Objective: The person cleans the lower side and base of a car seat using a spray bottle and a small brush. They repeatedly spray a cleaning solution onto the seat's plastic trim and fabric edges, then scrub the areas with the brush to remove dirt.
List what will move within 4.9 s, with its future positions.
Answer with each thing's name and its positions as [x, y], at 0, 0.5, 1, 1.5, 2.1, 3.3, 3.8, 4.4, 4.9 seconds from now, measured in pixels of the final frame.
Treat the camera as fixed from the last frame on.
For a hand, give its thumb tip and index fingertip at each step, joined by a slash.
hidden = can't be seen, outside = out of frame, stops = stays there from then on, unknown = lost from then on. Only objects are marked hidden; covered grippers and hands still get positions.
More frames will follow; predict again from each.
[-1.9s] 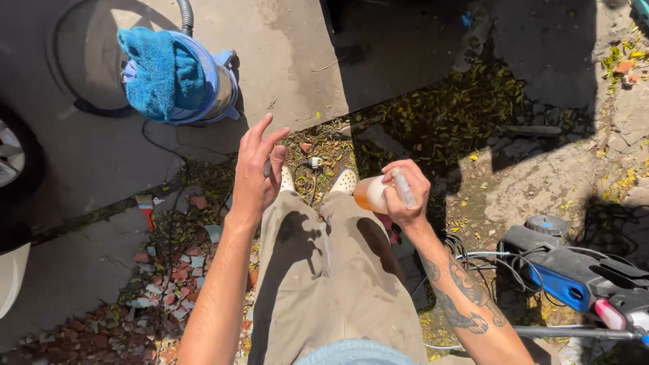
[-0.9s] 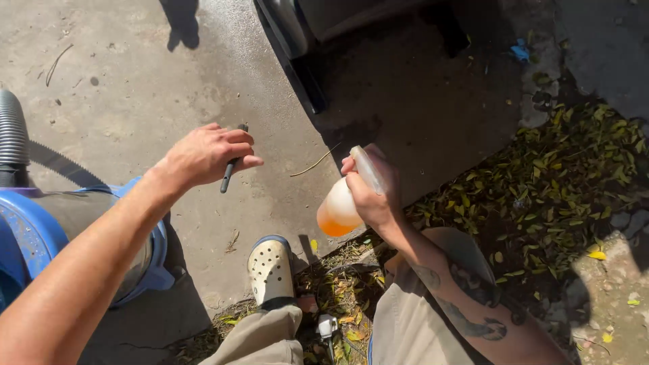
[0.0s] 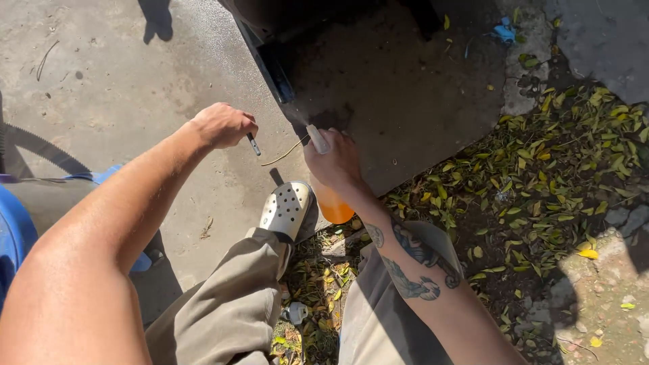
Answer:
spray bottle with orange liquid: [331, 197] [314, 167] [314, 164] [307, 158] [311, 151] [314, 151] [317, 166] [338, 142] [328, 131]
small black detailing brush: [251, 140] [257, 132] [254, 140] [255, 144] [233, 115] [222, 65] [259, 62] [265, 64] [294, 111]
left hand: [241, 128]/[242, 133] [245, 122]/[254, 126] [243, 130]/[250, 134] [243, 133]/[249, 136] [231, 111]/[234, 113] [233, 67]/[232, 62] [262, 68]/[261, 63] [264, 64]/[268, 64] [285, 103]/[290, 102]
right hand: [311, 145]/[315, 152] [296, 120]/[298, 128] [293, 118]/[296, 123] [287, 111]/[288, 117] [295, 108]/[298, 117] [296, 112]/[304, 118] [301, 129]/[305, 129] [349, 131]/[342, 125] [341, 120]/[333, 116]

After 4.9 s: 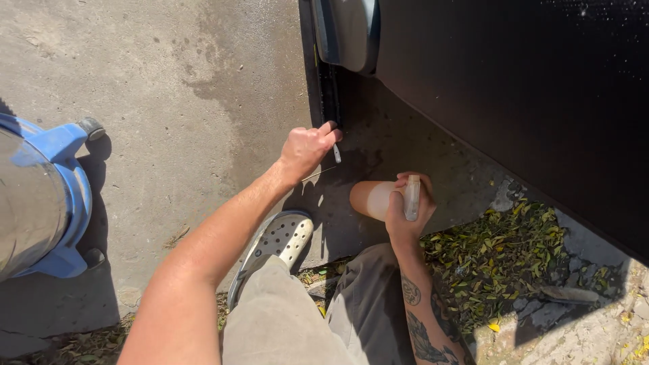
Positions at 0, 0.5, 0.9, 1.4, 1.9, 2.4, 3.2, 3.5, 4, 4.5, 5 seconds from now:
spray bottle with orange liquid: [380, 200] [382, 200] [385, 199] [383, 196] [384, 198] [382, 199] [382, 199] [382, 202] [382, 203] [361, 169] [343, 157]
small black detailing brush: [335, 147] [336, 126] [339, 125] [337, 91] [340, 109] [345, 149] [312, 116] [300, 78] [308, 88] [293, 125] [279, 122]
left hand: [328, 134]/[334, 136] [325, 115]/[333, 114] [328, 114]/[334, 113] [325, 75]/[318, 85] [329, 94]/[330, 95] [334, 139]/[337, 134] [309, 117]/[321, 116] [305, 86]/[318, 85] [311, 88]/[322, 87] [299, 131]/[309, 123] [291, 114]/[295, 116]
right hand: [397, 196]/[393, 190] [401, 198]/[400, 197] [402, 197]/[401, 195] [402, 192]/[400, 184] [401, 197]/[399, 194] [400, 195]/[397, 193] [399, 197]/[395, 193] [400, 201]/[396, 198] [399, 203]/[396, 201] [354, 141]/[351, 133] [335, 103]/[341, 97]

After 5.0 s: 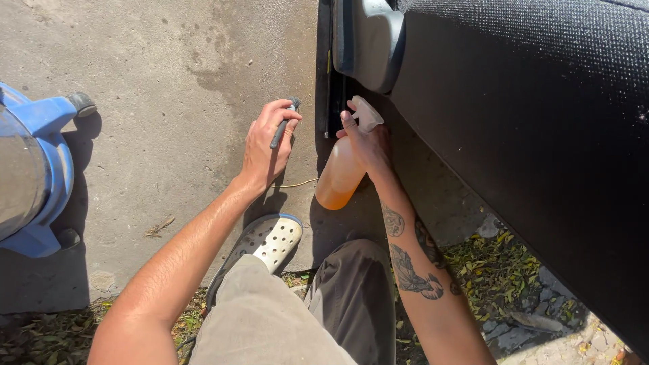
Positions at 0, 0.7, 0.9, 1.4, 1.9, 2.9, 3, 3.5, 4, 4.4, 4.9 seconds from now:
spray bottle with orange liquid: [343, 168] [335, 165] [335, 163] [338, 171] [333, 208] [340, 199] [346, 200] [394, 204] stops
small black detailing brush: [283, 125] [287, 128] [286, 127] [287, 124] [280, 116] [334, 146] [337, 140] [341, 169] [352, 112] [348, 137] [326, 116]
left hand: [297, 119]/[300, 120] [303, 125]/[304, 127] [302, 124]/[304, 126] [301, 123]/[305, 120] [296, 115]/[298, 114] [337, 145]/[335, 147] [342, 138]/[339, 138] [333, 164]/[337, 157] [340, 95]/[335, 88] [349, 124]/[342, 111] [327, 116]/[324, 117]
right hand: [343, 112]/[349, 105] [338, 91]/[343, 99] [342, 96]/[340, 110] [344, 114]/[345, 132] [341, 149]/[342, 170] [357, 154]/[355, 166] [367, 168]/[364, 161] [419, 204]/[419, 200] [413, 206]/[412, 200] stops

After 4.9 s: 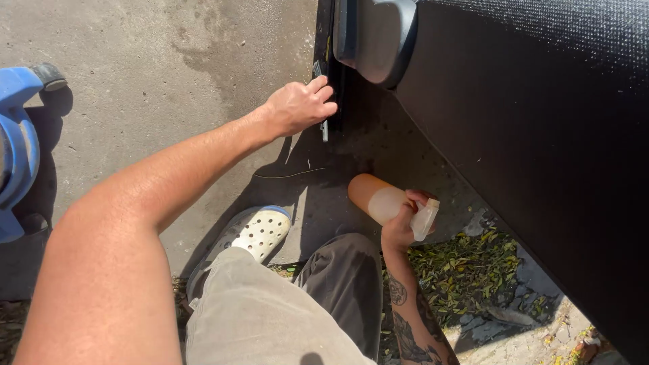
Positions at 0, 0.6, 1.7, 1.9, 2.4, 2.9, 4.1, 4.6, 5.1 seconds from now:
small black detailing brush: [322, 103] [349, 98] [325, 102] [325, 127] [348, 124] [330, 98] [332, 113] [330, 119] [307, 38]
left hand: [323, 104]/[320, 105] [329, 83]/[329, 83] [326, 103]/[326, 105] [325, 110]/[325, 114] [345, 110]/[338, 107] [330, 86]/[327, 92] [336, 100]/[332, 105] [335, 112]/[333, 114] [320, 53]/[326, 54]

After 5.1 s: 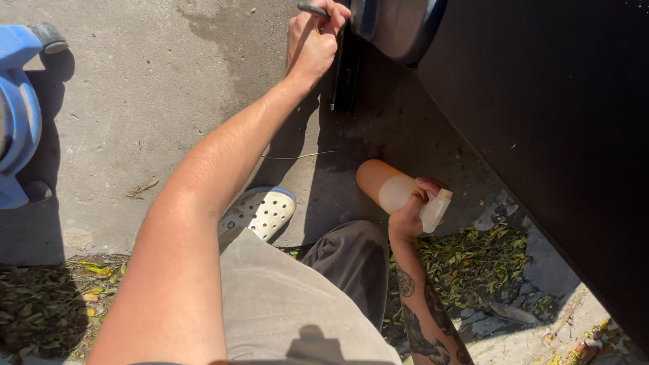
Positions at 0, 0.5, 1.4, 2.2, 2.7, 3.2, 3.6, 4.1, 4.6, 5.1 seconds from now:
small black detailing brush: [319, 11] [314, 23] [321, 32] [324, 122] [322, 76] [330, 52] [334, 69] [325, 116] [327, 32] [371, 108]
left hand: [332, 28]/[339, 29] [326, 34]/[335, 35] [338, 35]/[345, 43] [334, 115]/[322, 127] [334, 77]/[326, 85] [342, 56]/[342, 60] [341, 65]/[340, 71] [333, 124]/[331, 127] [330, 51]/[343, 54] [356, 109]/[352, 110]

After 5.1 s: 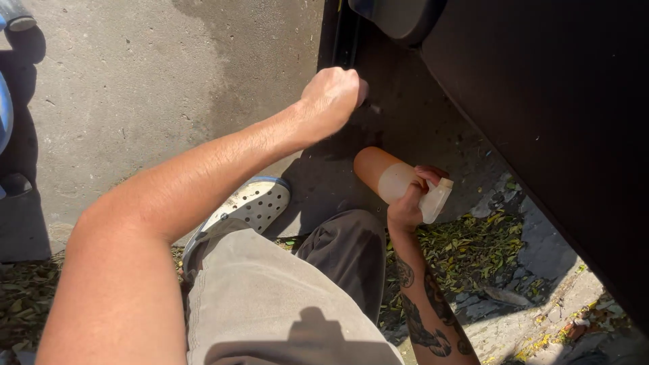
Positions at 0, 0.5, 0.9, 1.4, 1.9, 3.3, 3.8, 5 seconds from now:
spray bottle with orange liquid: [393, 178] [392, 183] [391, 182] [389, 184] [390, 188] [448, 202] [442, 166] [432, 206]
small black detailing brush: [367, 102] [373, 92] [360, 124] [346, 87] [300, 150] [361, 118] [372, 127] [375, 150]
left hand: [352, 103]/[348, 105] [360, 83]/[349, 86] [358, 103]/[346, 96] [348, 66]/[350, 66] [300, 145]/[298, 159] [352, 118]/[361, 122] [366, 128]/[367, 135] [368, 148]/[370, 160]
right hand: [418, 184]/[418, 173] [415, 185]/[417, 175] [415, 184]/[415, 176] [410, 183]/[410, 178] [394, 178]/[413, 167] [483, 166]/[463, 172] [487, 131]/[467, 136] [473, 174]/[453, 175]

